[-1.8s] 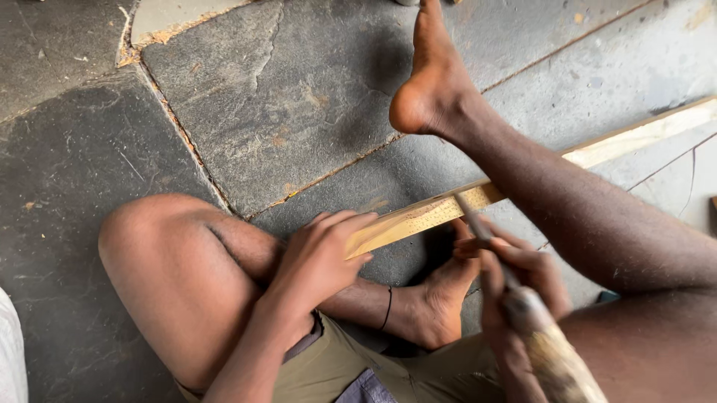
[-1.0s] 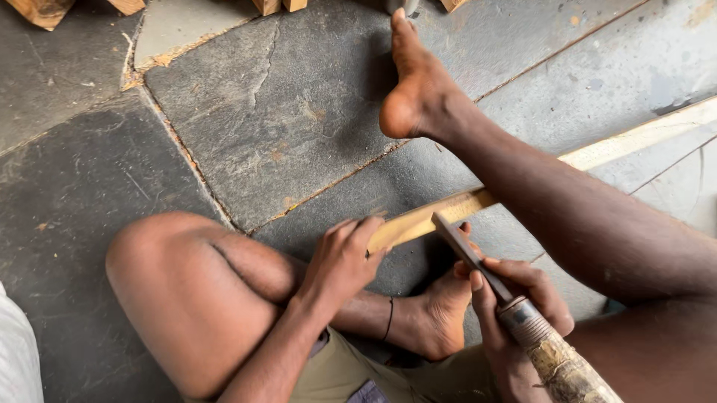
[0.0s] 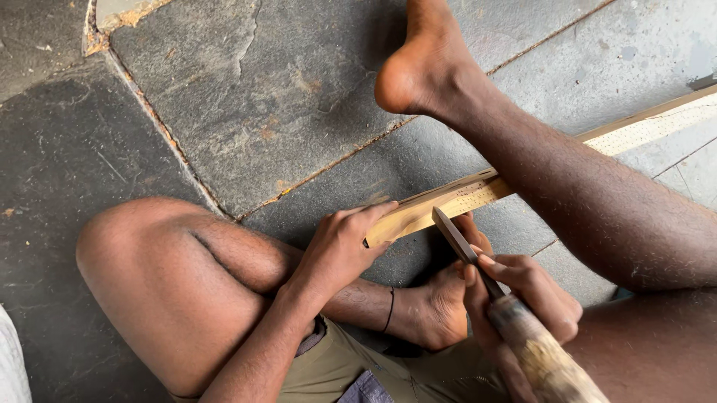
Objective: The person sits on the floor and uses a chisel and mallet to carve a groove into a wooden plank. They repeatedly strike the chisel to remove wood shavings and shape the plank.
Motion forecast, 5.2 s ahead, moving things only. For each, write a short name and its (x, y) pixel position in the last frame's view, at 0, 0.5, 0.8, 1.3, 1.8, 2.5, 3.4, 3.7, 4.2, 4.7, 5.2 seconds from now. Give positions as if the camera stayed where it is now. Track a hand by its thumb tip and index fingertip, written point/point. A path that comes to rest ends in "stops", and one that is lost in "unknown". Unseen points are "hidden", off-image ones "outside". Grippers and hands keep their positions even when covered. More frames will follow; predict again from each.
wooden-handled chisel: (511, 317) (499, 322) (567, 358) (507, 308) (504, 304) (501, 300) (503, 302) (502, 315) (514, 313) (555, 369) (517, 328)
right hand: (381, 72)/outside (385, 71)/outside (385, 82)/outside (382, 107)/outside unknown

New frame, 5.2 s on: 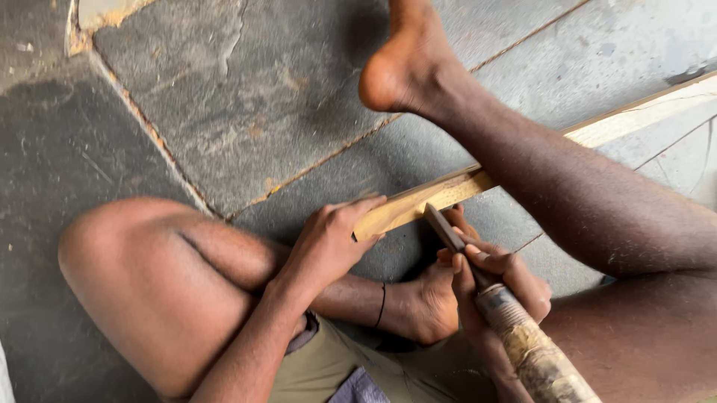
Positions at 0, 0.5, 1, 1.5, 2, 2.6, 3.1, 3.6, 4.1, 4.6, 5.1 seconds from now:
long pale wooden plank: (470, 181) (469, 178) (471, 177) (467, 182) (457, 180) (468, 180) (454, 180) (466, 176) stops
wooden-handled chisel: (499, 307) (528, 315) (553, 341) (497, 291) (529, 310) (494, 282) (522, 295) (515, 292) (510, 297) (552, 324) (506, 290)
right hand: (445, 254)/(467, 253) (491, 250)/(503, 252) (472, 249)/(487, 249) (459, 238)/(473, 235) (491, 240)/(503, 237) (451, 228)/(467, 228) (481, 232)/(496, 229) (470, 240)/(482, 236) (477, 246)/(488, 244) (500, 243)/(509, 226) (467, 241)/(478, 236)

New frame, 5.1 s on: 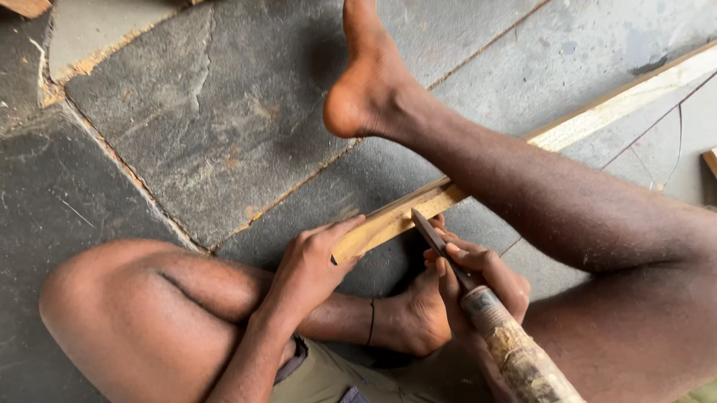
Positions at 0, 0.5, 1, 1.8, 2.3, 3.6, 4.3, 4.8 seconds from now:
long pale wooden plank: (444, 195) (443, 187) (444, 189) (446, 191) (441, 188) (433, 195) (454, 202) (586, 160)
wooden-handled chisel: (484, 308) (502, 300) (500, 304) (485, 294) (529, 342) (510, 301) (526, 333) outside
left hand: (360, 252)/(361, 210) (360, 253)/(362, 209) (359, 248)/(363, 207) (360, 250)/(362, 208) (359, 249)/(358, 208) (361, 250)/(361, 209) (371, 264)/(362, 217) (361, 251)/(355, 218)
right hand: (443, 260)/(454, 254) (461, 255)/(476, 247) (456, 248)/(468, 243) (451, 244)/(466, 239) (478, 269)/(492, 255) (462, 241)/(474, 241) (466, 258)/(482, 233) (399, 101)/(441, 24)

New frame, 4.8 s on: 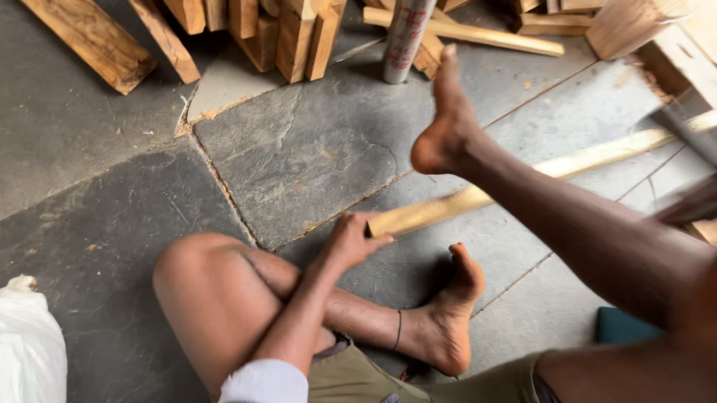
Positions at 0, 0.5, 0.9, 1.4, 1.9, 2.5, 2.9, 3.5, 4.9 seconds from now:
long pale wooden plank: (551, 170) (572, 197) (551, 193) (544, 166) (521, 163) (507, 161) (497, 154) stops
wooden-handled chisel: (689, 134) outside outside (518, 270) (510, 245) (495, 228) (479, 220) (468, 206) (477, 204)
left hand: (392, 239)/(388, 215) (387, 249)/(383, 221) (380, 252)/(377, 222) (410, 242)/(405, 221) (411, 240)/(417, 206) (399, 213)/(411, 186) (415, 207)/(411, 183) (413, 209)/(415, 184) (409, 211)/(413, 185)
right hand: (425, 126)/(452, 89) (520, 192)/(546, 174) (605, 248)/(608, 232) (486, 234)/(489, 227) (478, 217)/(479, 215) (463, 202)/(465, 197) (454, 199)/(457, 197) (443, 174)/(450, 181) (458, 178)/(465, 180)

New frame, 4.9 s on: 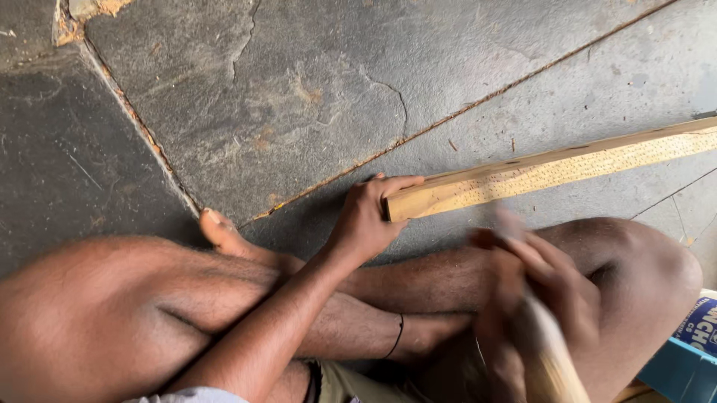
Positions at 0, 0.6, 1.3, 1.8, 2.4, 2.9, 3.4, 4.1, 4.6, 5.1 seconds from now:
wooden-handled chisel: (536, 322) (517, 299) (515, 317) (563, 350) (510, 313) (520, 307) (556, 343) (554, 322) (547, 315) (521, 307)
right hand: (510, 259)/(519, 255) (489, 239)/(498, 236) (478, 241)/(488, 235) (523, 271)/(528, 255) (479, 242)/(486, 243) (494, 240)/(505, 236) (513, 246)/(521, 241) (525, 245)/(529, 237) (512, 251)/(523, 242) (492, 244)/(501, 239)

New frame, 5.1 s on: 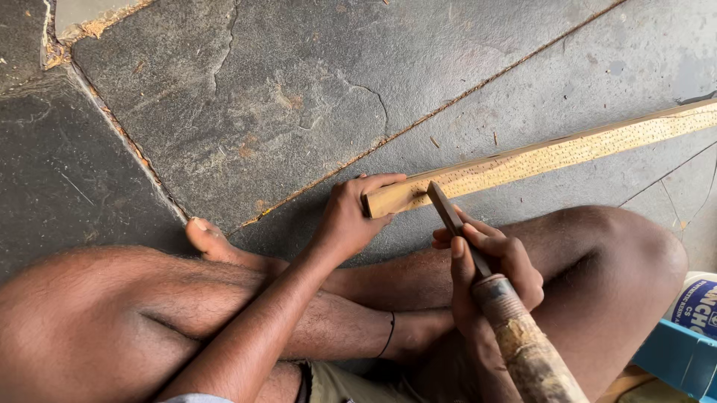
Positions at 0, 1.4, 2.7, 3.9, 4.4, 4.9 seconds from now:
wooden-handled chisel: (496, 298) (503, 298) (530, 307) (535, 328) (498, 315) (516, 331)
right hand: (465, 236)/(476, 231) (473, 236)/(475, 227) (495, 238)/(503, 233) (496, 250)/(499, 239) (463, 245)/(470, 245) (477, 261)/(484, 258)

